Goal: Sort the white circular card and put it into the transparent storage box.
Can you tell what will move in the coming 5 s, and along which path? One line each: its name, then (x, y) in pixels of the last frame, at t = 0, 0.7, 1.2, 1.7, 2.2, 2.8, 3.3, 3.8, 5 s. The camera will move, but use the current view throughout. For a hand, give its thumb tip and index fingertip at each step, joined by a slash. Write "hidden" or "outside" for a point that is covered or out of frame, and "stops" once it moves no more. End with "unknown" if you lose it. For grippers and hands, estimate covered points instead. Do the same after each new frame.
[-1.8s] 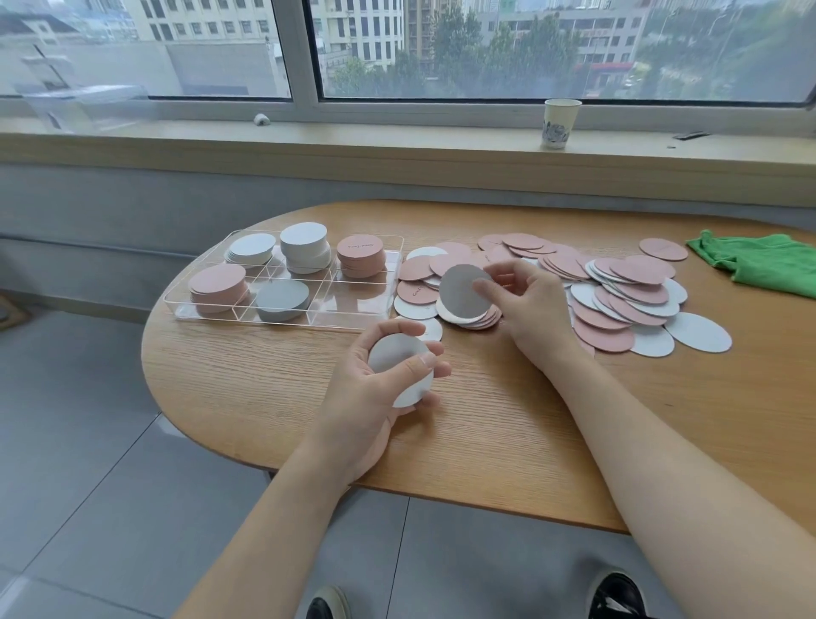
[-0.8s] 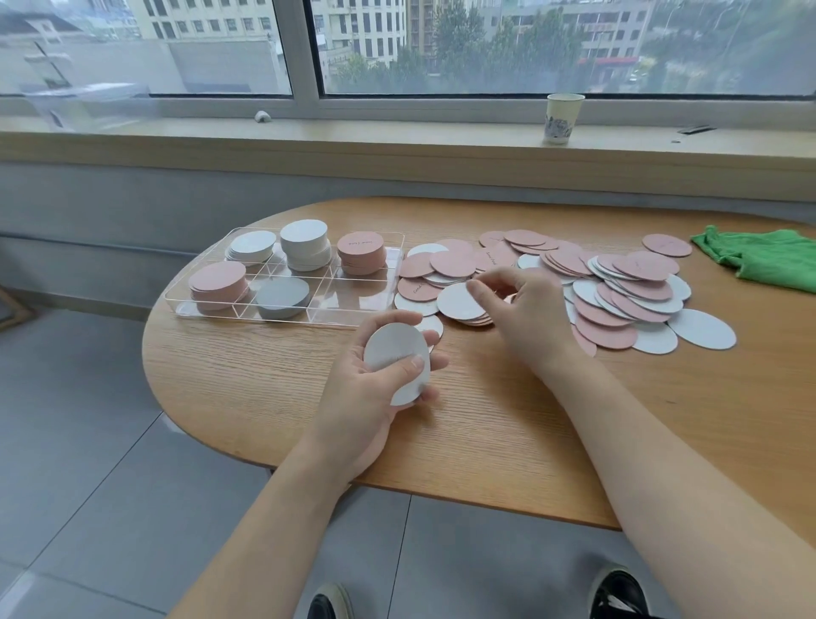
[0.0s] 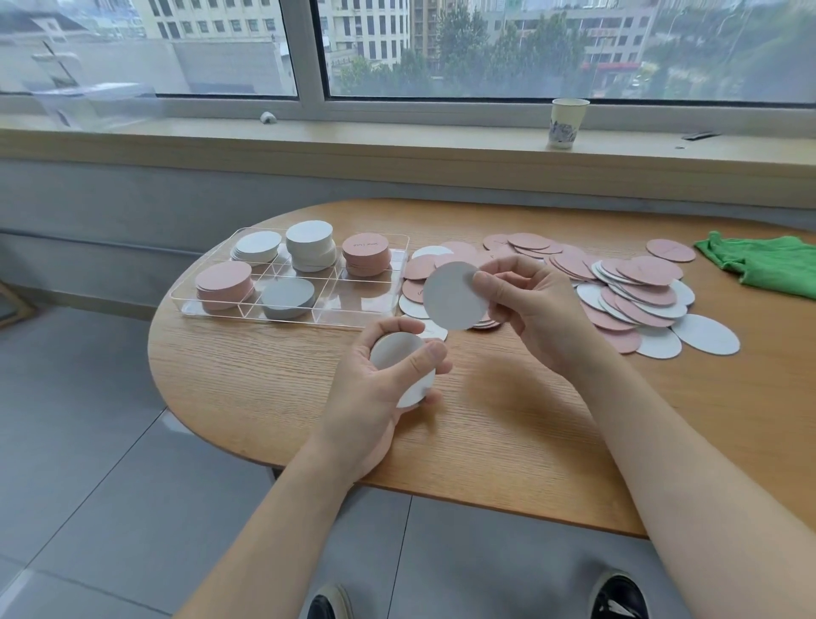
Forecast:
stack of white round cards: (402, 370) (400, 373) (369, 372) (358, 379) (336, 393) (334, 386) (359, 388) (445, 379) (454, 386)
white round card: (430, 331) (430, 331) (417, 331) (412, 333) (402, 350) (402, 355) (368, 388) hidden hidden
white round card: (524, 296) (524, 296) (524, 296) (524, 296) (524, 296) (524, 296) (524, 296) (524, 296) (467, 380)
left hand: (446, 347)/(424, 324) (424, 365)/(422, 328) (389, 379)/(381, 334) (381, 379)/(386, 332) (360, 375)/(360, 349) (377, 366)/(363, 337) (383, 363)/(392, 341) (471, 363)/(474, 337) (489, 360)/(478, 338)
right hand: (476, 282)/(481, 280) (448, 311)/(449, 316) (413, 340)/(433, 319) (394, 344)/(417, 330) (391, 366)/(403, 325) (417, 347)/(424, 318) (398, 374)/(405, 358) (540, 299)/(548, 288) (488, 377)/(502, 360)

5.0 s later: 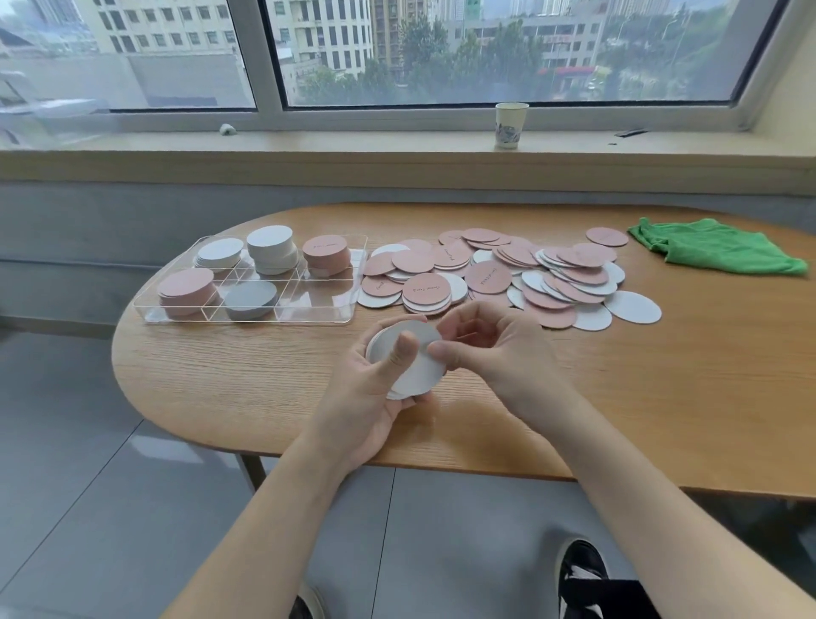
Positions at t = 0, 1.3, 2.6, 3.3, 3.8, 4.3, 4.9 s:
stack of white round cards: (398, 361) (373, 357) (361, 355) (368, 352) (370, 353) (369, 354) (362, 355)
pink round card: (426, 288) (413, 307) (408, 345) stops
white round card: (451, 287) (451, 287) (451, 287) (441, 283) (443, 282) (471, 265) (363, 356)
left hand: (417, 330)/(423, 320) (393, 345)/(393, 321) (398, 324)/(388, 313) (395, 342)/(389, 323) (392, 338)/(391, 320) (393, 337)/(388, 319) (382, 338)/(382, 321)
right hand: (431, 352)/(443, 337) (422, 293)/(428, 289) (416, 316)/(420, 315) (443, 292)/(456, 272) (441, 295)/(456, 271) (488, 257)/(496, 257) (398, 318)/(403, 314)

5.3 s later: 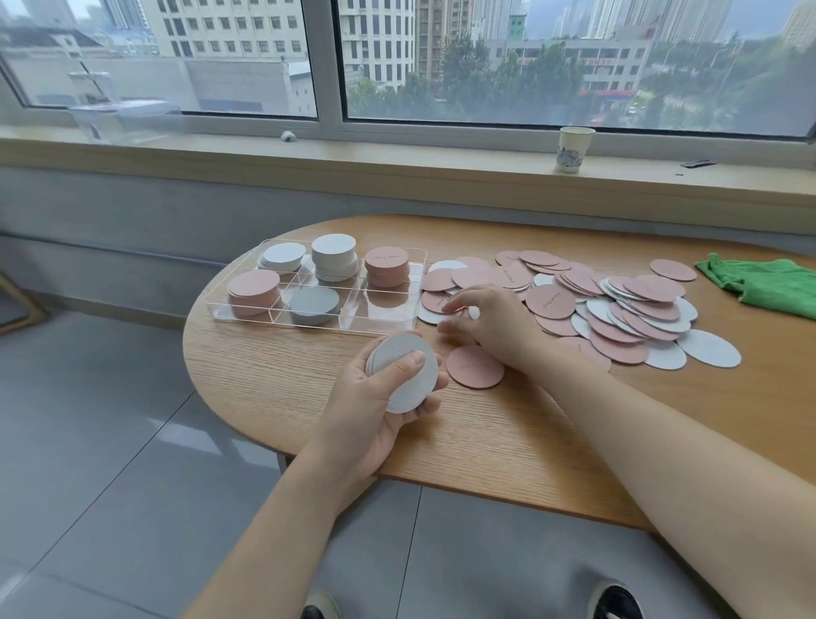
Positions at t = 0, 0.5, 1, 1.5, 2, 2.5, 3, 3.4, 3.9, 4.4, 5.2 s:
stack of white round cards: (402, 371) (405, 370) (406, 369) (405, 370) (405, 368) (417, 371) (455, 376) (530, 392) (576, 400) (604, 404) (596, 404)
white round card: (433, 315) (430, 312) (454, 317) (461, 333) (472, 324) (428, 369) hidden hidden hidden hidden hidden
white round card: (708, 348) (708, 348) (708, 348) (708, 348) (708, 348) (708, 348) (708, 348) (708, 348) (719, 348) (699, 388) hidden
left hand: (424, 355)/(422, 341) (427, 353)/(424, 341) (428, 353)/(423, 338) (437, 351)/(426, 334) (438, 349)/(426, 333) (446, 361)/(438, 337) (482, 361)/(481, 333) (572, 391)/(554, 352) (615, 401)/(599, 362) (663, 406)/(625, 360) (641, 413)/(615, 360)
right hand: (438, 326)/(444, 313) (437, 314)/(437, 312) (467, 316)/(464, 319) (474, 342)/(482, 314) (491, 318)/(486, 311) (446, 359)/(445, 349) (490, 359)/(486, 346) (686, 340)/(696, 334) (698, 352)/(724, 323) (707, 372)/(711, 352) (690, 338)/(688, 352)

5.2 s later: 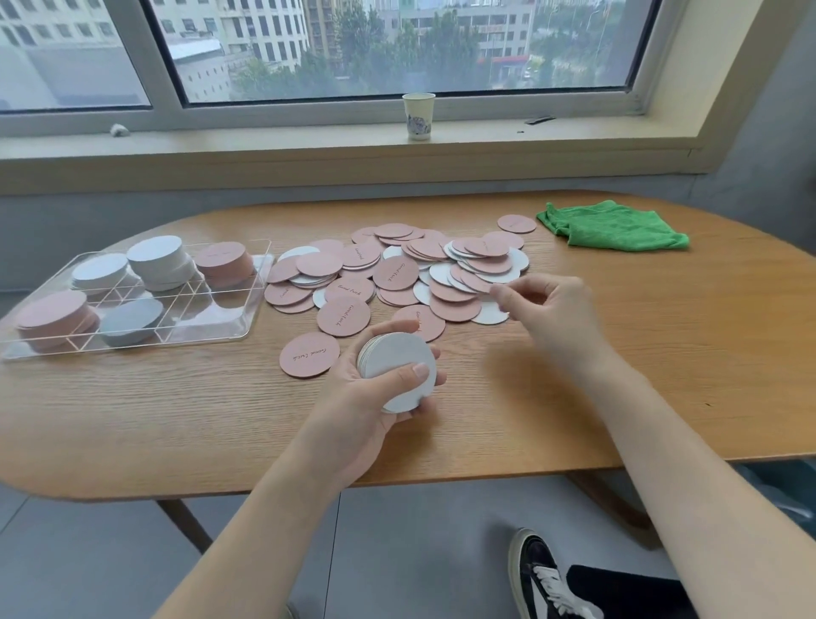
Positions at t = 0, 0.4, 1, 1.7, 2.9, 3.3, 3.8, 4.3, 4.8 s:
white round card: (490, 311) (492, 307) (493, 309) (493, 308) (508, 299) (426, 357) hidden hidden hidden
right hand: (491, 289)/(494, 302) (471, 310)/(502, 290) (477, 310)/(503, 291) (468, 317)/(494, 292) (518, 298)/(532, 277) (447, 351)/(451, 327) (440, 319)/(447, 317) (498, 262)/(523, 266) (506, 293)/(517, 295)

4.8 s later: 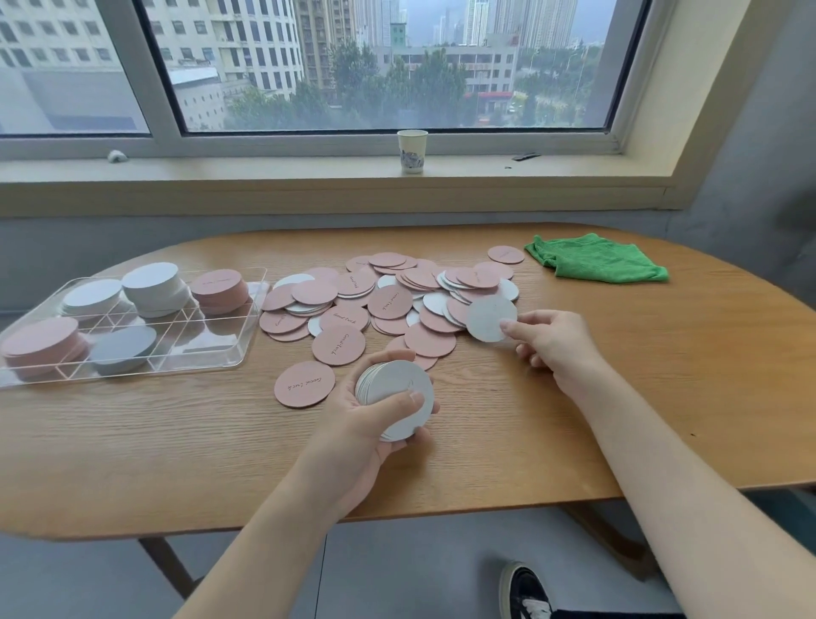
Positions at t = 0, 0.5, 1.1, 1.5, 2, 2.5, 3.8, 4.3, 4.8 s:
white round card: (491, 318) (420, 391) hidden hidden hidden hidden hidden hidden hidden
white round card: (507, 290) (507, 290) (507, 290) (505, 288) (495, 293) (494, 361) (472, 430) (471, 429) (484, 398)
right hand: (498, 323)/(508, 325) (441, 381)/(442, 379) (495, 307)/(501, 316) (496, 287)/(513, 277) (485, 304)/(503, 291) (506, 345)/(510, 338) (471, 417)/(482, 394) (461, 470)/(462, 396) (491, 384)/(502, 376)

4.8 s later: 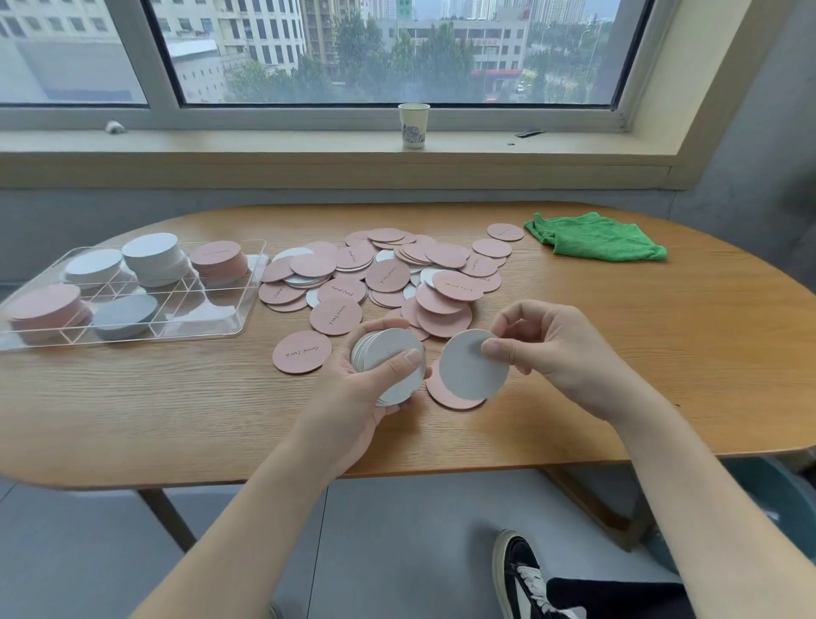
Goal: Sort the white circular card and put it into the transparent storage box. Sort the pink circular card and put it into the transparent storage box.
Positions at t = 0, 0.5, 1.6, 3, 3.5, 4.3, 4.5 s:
stack of white round cards: (388, 366) (386, 368) (183, 328) (49, 216) (67, 236) (73, 249) (74, 248)
white round card: (474, 364) (402, 376) hidden hidden hidden hidden hidden
left hand: (419, 358)/(407, 323) (435, 367)/(412, 327) (190, 325)/(193, 311) (35, 294)/(5, 284) (73, 297)/(45, 283) stops
right hand: (482, 351)/(493, 343) (410, 359)/(425, 344) (176, 389)/(188, 280) (68, 212)/(88, 219) (83, 227)/(106, 239) (84, 239)/(108, 248) (77, 228)/(112, 235)

